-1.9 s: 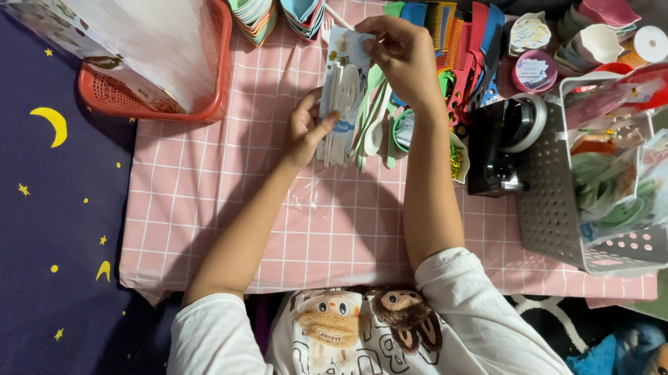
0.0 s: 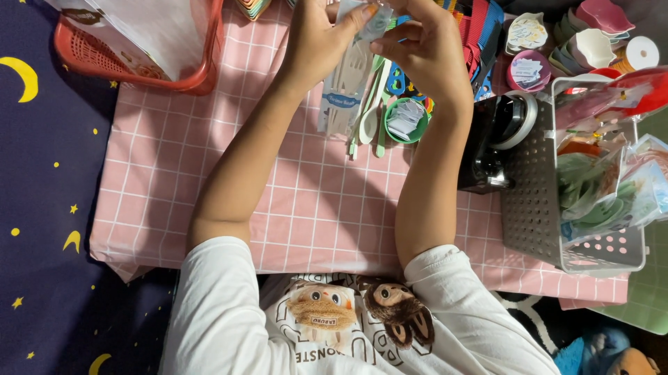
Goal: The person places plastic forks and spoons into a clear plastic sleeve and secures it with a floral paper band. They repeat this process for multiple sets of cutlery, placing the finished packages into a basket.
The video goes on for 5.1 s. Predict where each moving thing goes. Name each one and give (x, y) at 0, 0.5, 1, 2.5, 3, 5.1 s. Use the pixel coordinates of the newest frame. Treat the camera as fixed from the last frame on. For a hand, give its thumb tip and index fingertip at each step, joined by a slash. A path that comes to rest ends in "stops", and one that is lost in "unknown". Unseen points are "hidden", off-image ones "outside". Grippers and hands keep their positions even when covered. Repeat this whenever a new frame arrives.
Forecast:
left hand: (374, 7)/outside (379, 33)/(369, 8) (366, 36)/(359, 19) (337, 14)/(305, 30) (346, 15)/(330, 31) (359, 28)/(356, 14)
right hand: (372, 44)/(388, 17) (394, 20)/outside (385, 37)/(403, 35) (372, 38)/(375, 20) (372, 30)/(376, 15) unknown

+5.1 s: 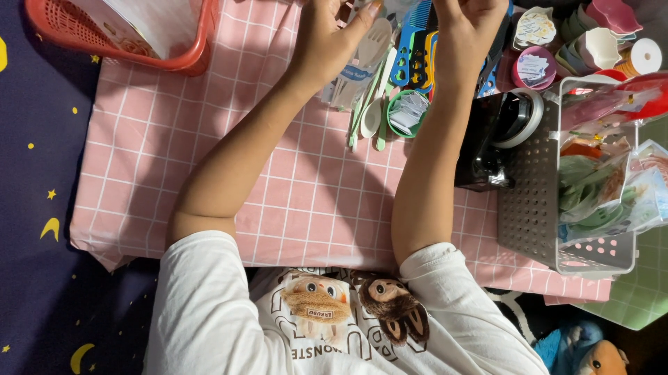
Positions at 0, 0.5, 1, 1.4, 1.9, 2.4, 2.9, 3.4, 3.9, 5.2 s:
clear sleeve with white cutlery and printed card: (362, 54) (352, 44) (365, 30) (371, 17) (379, 21) (374, 21) (371, 16) (368, 23) stops
left hand: (377, 5)/outside (369, 11)/outside (373, 8)/outside (374, 10)/outside outside outside outside outside outside outside

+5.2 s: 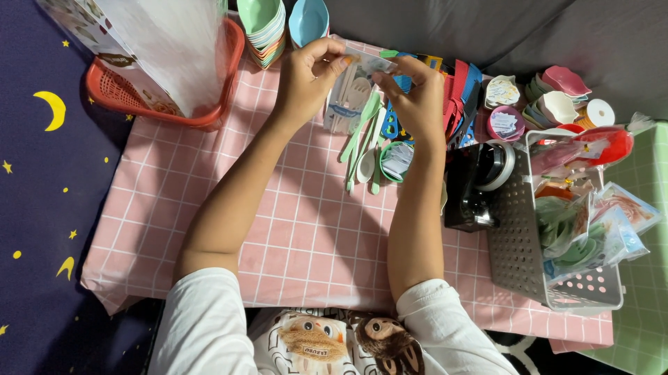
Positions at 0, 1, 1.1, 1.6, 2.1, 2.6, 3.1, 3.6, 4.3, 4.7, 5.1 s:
clear sleeve with white cutlery and printed card: (352, 94) (350, 90) (345, 90) (351, 108) (349, 161) (346, 177) (353, 179) (356, 181) (357, 183) (357, 184) (358, 189)
left hand: (349, 59)/(347, 58) (350, 47)/(354, 31) (339, 41)/(333, 37) (337, 47)/(340, 29) (349, 117)/(354, 111) (353, 137)/(356, 138) (361, 139)/(359, 143) (366, 142)/(361, 147) (365, 143)/(365, 147) (368, 146)/(356, 153) (369, 150)/(370, 149)
right hand: (372, 71)/(382, 82) (349, 74)/(344, 54) (342, 80)/(339, 63) (344, 90)/(339, 87) (383, 143)/(381, 134) (523, 228)/(521, 227) (544, 185)/(563, 173) (556, 158)/(570, 145) (576, 147)/(572, 148) (516, 136)/(509, 141) (389, 147)/(389, 143)

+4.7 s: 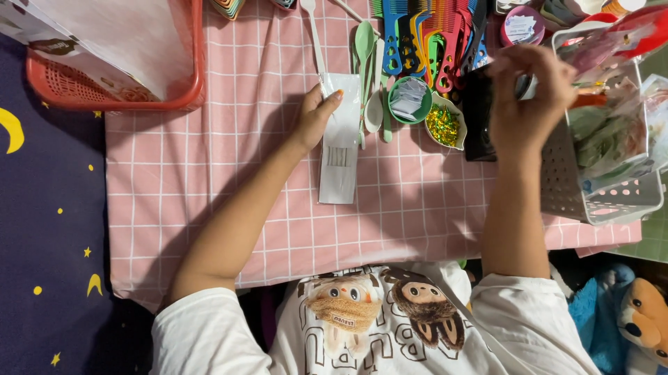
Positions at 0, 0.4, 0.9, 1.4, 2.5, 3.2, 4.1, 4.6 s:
clear sleeve with white cutlery and printed card: (339, 139) (341, 144) (341, 144) (338, 143) (334, 142) (335, 140) (438, 148) outside
left hand: (342, 94)/(331, 105) (344, 99)/(345, 97) (342, 103)/(347, 92) (340, 102)/(345, 89) (335, 101)/(338, 88) (337, 90)/(332, 76) (324, 116)/(327, 59) (313, 100)/(311, 74)
right hand: (505, 50)/(498, 59) (364, 91)/(363, 87) (353, 93)/(353, 92) (347, 92)/(345, 94) (341, 133)/(345, 134) (341, 132)/(339, 112) (459, 171)/(489, 126) outside

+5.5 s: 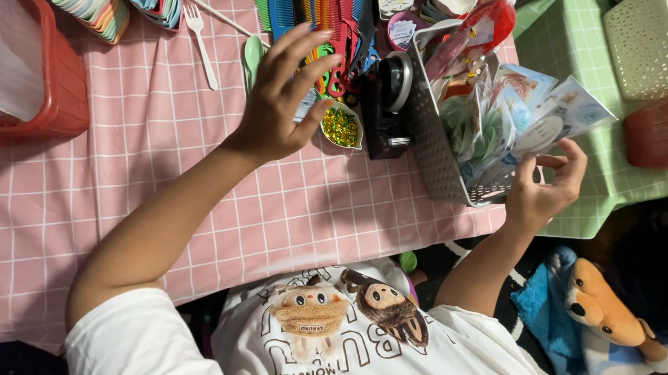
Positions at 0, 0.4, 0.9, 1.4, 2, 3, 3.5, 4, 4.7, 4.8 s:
clear sleeve with white cutlery and printed card: (545, 133) (541, 126) (531, 125) (528, 124) (512, 120) hidden hidden hidden hidden hidden
left hand: (331, 98)/(339, 61) (519, 56)/(527, 32) (552, 56)/(527, 51) (527, 78)/(533, 65) (556, 54)/(557, 56) (484, 112)/(499, 70) (246, 78)/(237, 37) (257, 212)/(237, 176) (251, 246)/(269, 220) (253, 264)/(268, 225)
right hand: (537, 155)/(561, 142) (525, 151)/(545, 139) (518, 153)/(523, 157) (502, 158)/(506, 174) (511, 168)/(502, 155) (498, 153)/(502, 150) (515, 202)/(520, 200) (337, 228)/(336, 207) (360, 229)/(332, 224) (358, 243)/(335, 225)

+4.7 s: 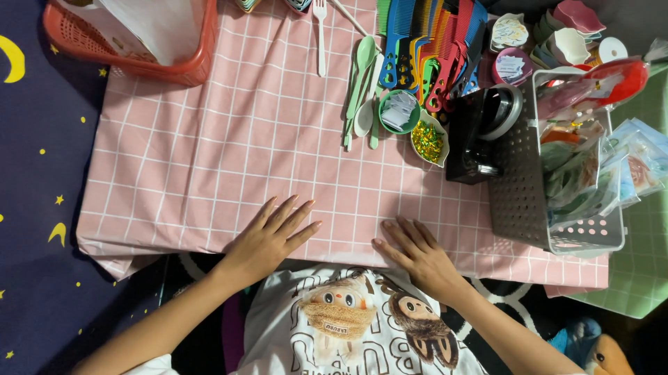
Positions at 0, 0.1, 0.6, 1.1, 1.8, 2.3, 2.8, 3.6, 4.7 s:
rose-patterned floral paper card: hidden hidden hidden hidden hidden hidden outside (421, 162) (396, 142)
left hand: (292, 242)/(318, 222) (289, 259)/(316, 226) (223, 165)/(191, 127) (185, 166)/(151, 134) outside outside outside (370, 169)/(375, 170) outside
right hand: (400, 254)/(376, 242) (395, 267)/(378, 244) (360, 221)/(348, 192) (336, 198)/(329, 164) (340, 196)/(334, 163) (344, 198)/(338, 166) (343, 199)/(336, 168) (403, 163)/(400, 142) (387, 160)/(386, 155)

